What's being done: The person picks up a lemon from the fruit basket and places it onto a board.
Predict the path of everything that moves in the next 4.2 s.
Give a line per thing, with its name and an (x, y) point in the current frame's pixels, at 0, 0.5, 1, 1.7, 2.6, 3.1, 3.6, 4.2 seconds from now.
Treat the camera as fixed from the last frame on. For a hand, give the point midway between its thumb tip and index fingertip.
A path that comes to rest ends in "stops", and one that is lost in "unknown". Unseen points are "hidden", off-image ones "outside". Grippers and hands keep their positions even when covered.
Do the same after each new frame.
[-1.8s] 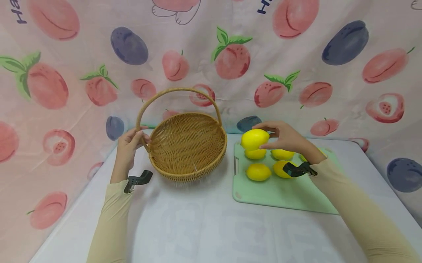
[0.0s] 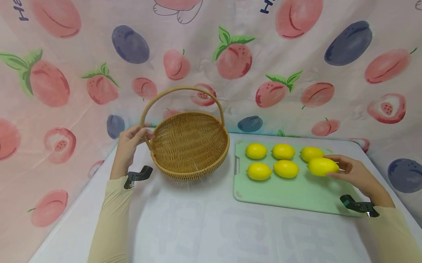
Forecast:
yellow lemon: (323, 167) (321, 172) (319, 172) (318, 172) (320, 176) (322, 178) (318, 172) (319, 175)
right hand: (325, 165) (324, 169) (322, 170) (320, 171) stops

